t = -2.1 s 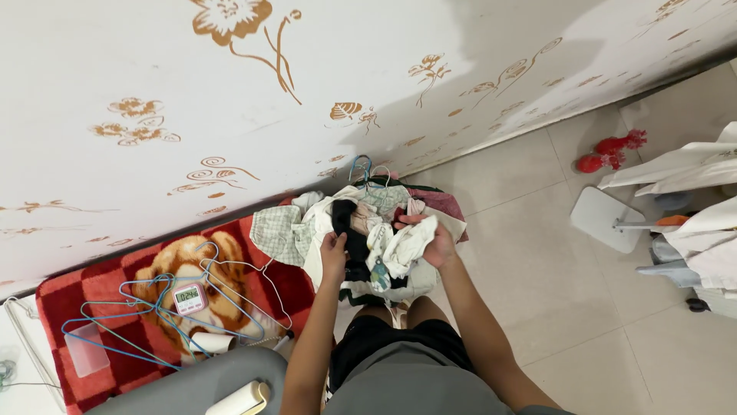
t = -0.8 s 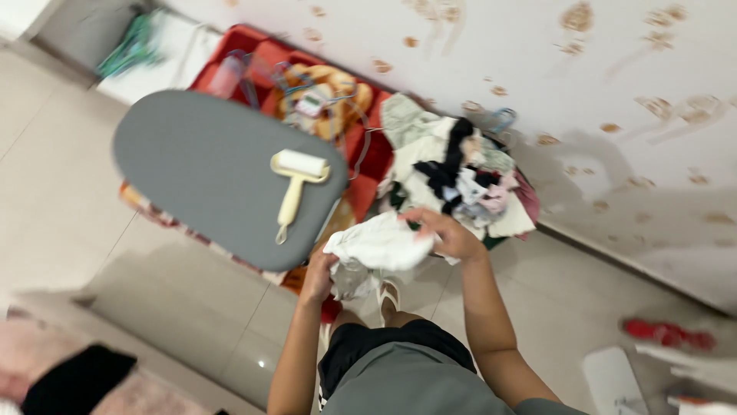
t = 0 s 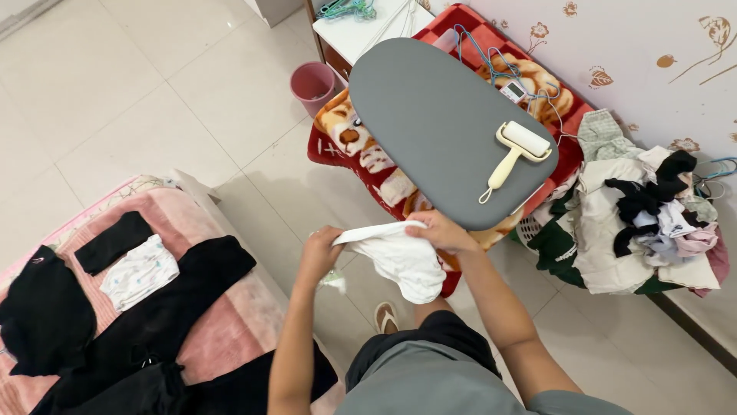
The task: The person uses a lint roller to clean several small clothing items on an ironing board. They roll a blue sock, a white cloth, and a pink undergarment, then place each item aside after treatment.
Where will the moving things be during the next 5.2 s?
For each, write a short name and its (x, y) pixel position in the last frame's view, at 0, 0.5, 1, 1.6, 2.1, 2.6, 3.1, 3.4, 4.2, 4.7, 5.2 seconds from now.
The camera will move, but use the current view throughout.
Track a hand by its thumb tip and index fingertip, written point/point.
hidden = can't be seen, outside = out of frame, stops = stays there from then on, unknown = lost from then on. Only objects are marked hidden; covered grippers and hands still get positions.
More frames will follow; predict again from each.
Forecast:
white cloth with car print: (397, 256) (397, 197) (401, 136) (424, 96) (408, 123) (408, 137) (409, 139) (413, 132) stops
cream lint roller: (516, 152) (516, 152) (516, 152) (516, 152) (516, 152) (516, 152) (516, 152) (516, 152) (516, 152) (511, 145) (471, 131)
left hand: (345, 241)/(347, 232) (342, 201)/(340, 188) (334, 104)/(339, 103) (352, 61)/(360, 61) (402, 97)/(407, 94) (414, 92)/(413, 92) (416, 90)/(414, 88) (417, 85)/(417, 81) (415, 128)/(426, 96) (414, 105)/(420, 92) (389, 107)/(395, 98)
right hand: (406, 232)/(403, 233) (421, 167)/(423, 172) (477, 128)/(475, 125) (456, 144)/(455, 138) (451, 125)/(453, 119) (470, 134)/(473, 132) (475, 136)/(476, 133) (473, 126)/(480, 122) (446, 124)/(465, 118) (490, 161)/(508, 166) (476, 146)/(475, 148)

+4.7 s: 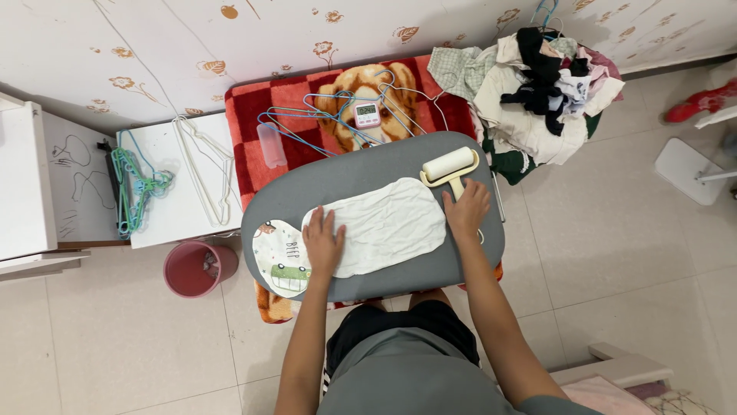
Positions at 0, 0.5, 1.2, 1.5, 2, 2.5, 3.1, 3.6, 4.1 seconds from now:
cream lint roller: (453, 173) (418, 203) (381, 237) (439, 214) (436, 225) (444, 235) (439, 200) (315, 255) (352, 225)
left hand: (343, 227)/(331, 211) (330, 254)/(324, 241) (340, 281)/(311, 241) (340, 277)/(312, 237) (352, 264)/(340, 252) (364, 272)/(333, 253) (408, 274)/(394, 254) (408, 283)/(389, 259) (379, 267)/(370, 251)
right hand: (447, 193)/(463, 182) (431, 203)/(428, 200) (380, 230)/(395, 231) (441, 208)/(452, 208) (447, 217)/(442, 217) (441, 230)/(450, 230) (450, 209)/(450, 201) (327, 258)/(326, 245) (360, 227)/(363, 218)

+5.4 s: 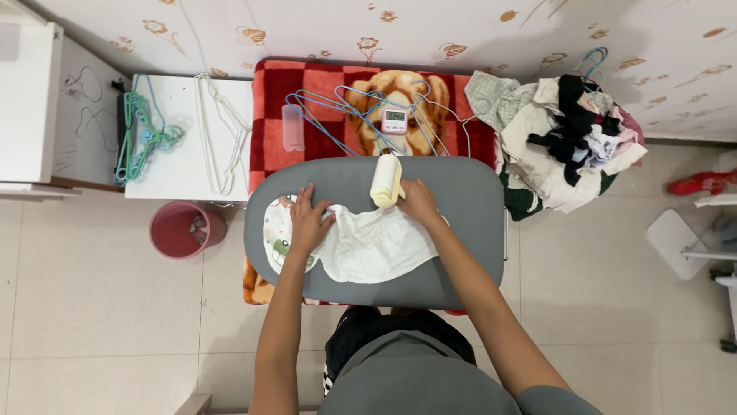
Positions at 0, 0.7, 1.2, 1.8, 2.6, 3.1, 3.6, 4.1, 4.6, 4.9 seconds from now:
white cloth with car print: (357, 242) (357, 234) (355, 234) (355, 234) (355, 234) (355, 234) (355, 234) (355, 234) (347, 230) (369, 224)
cream lint roller: (390, 184) (428, 161) (369, 218) (451, 202) (375, 201) (262, 237) (403, 170) (449, 181) stops
left hand: (333, 216)/(327, 201) (322, 208)/(311, 201) (337, 226)/(331, 207) (358, 228)/(332, 202) (358, 245)/(348, 229) (364, 250)/(351, 229) (320, 246)/(316, 243) (312, 245)/(301, 239) (274, 256)/(248, 251) (331, 249)/(326, 227)
right hand: (396, 200)/(397, 191) (424, 173)/(432, 167) (368, 214)/(379, 216) (446, 199)/(458, 204) (384, 211)/(385, 202) (274, 241)/(283, 233) (404, 191)/(412, 177) (442, 200)/(458, 188) (308, 244)/(306, 237) (329, 229)/(331, 211)

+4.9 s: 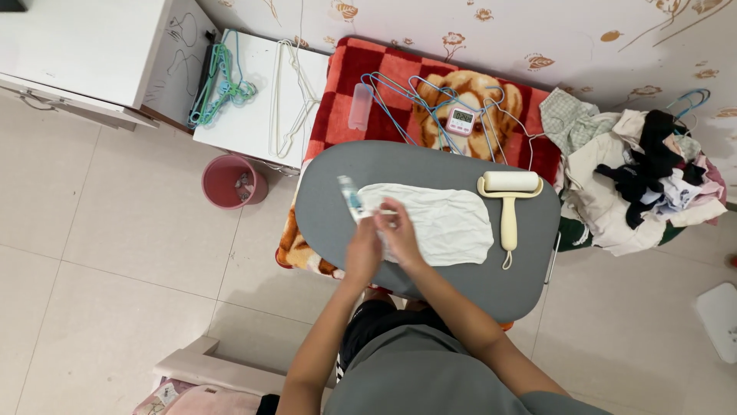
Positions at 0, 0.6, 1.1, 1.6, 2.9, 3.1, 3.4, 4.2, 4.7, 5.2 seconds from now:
white cloth with car print: (420, 222) (427, 231) (436, 233) (488, 261) outside outside outside outside outside outside
left hand: (376, 238)/(376, 216) (378, 234)/(366, 230) (371, 239)/(365, 237) (427, 274)/(430, 267) outside outside outside outside outside outside
right hand: (378, 219)/(384, 202) (411, 233)/(415, 219) (373, 222)/(377, 214) (468, 271)/(465, 260) outside outside outside outside outside outside

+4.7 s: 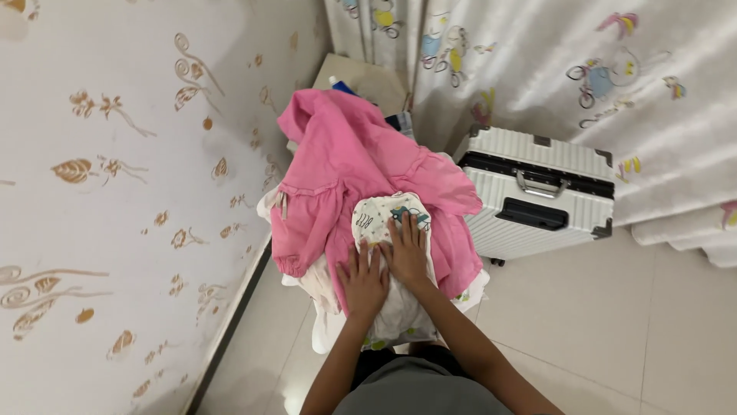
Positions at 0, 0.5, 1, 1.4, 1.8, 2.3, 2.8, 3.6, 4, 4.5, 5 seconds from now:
white cloth with car print: (394, 259) (393, 232) (393, 232) hidden hidden hidden hidden hidden hidden hidden hidden
left hand: (385, 270)/(376, 247) (333, 299)/(304, 289) (293, 408)/outside outside outside outside outside outside outside outside outside
right hand: (382, 244)/(391, 219) (374, 242)/(378, 215) (300, 353)/(287, 346) outside outside outside outside outside outside outside outside

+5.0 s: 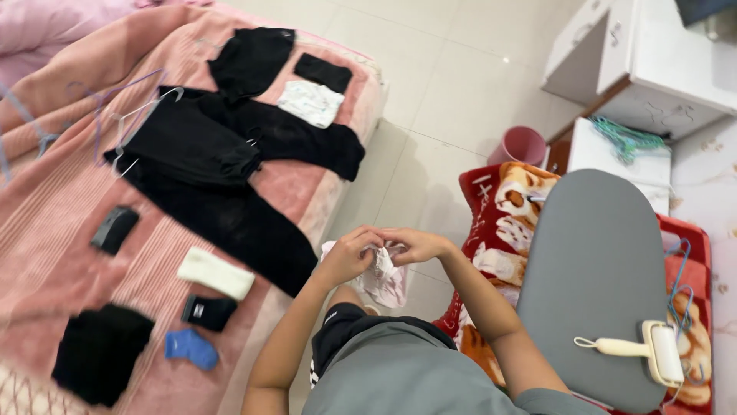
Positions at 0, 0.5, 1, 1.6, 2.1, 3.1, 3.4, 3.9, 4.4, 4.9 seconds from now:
pink underwear: (380, 274) (435, 166) (444, 150) (471, 133) (401, 161) (521, 213) (543, 208) (556, 210) (551, 205) (549, 208)
left hand: (370, 251)/(380, 245) (407, 163)/(420, 160) (423, 130)/(430, 132) (457, 104)/(456, 100) (401, 132)/(401, 129) (523, 176)/(523, 178) (540, 173)/(551, 177) (551, 200)/(558, 203) (527, 215)/(526, 218) (517, 215)/(524, 221)
right hand: (397, 260)/(373, 244) (454, 193)/(454, 184) (460, 197)/(467, 195) (487, 173)/(494, 178) (433, 191)/(437, 194) (559, 260)/(559, 260) (572, 256)/(575, 249) (558, 231)/(562, 229) (562, 245)/(569, 242) (560, 247)/(566, 245)

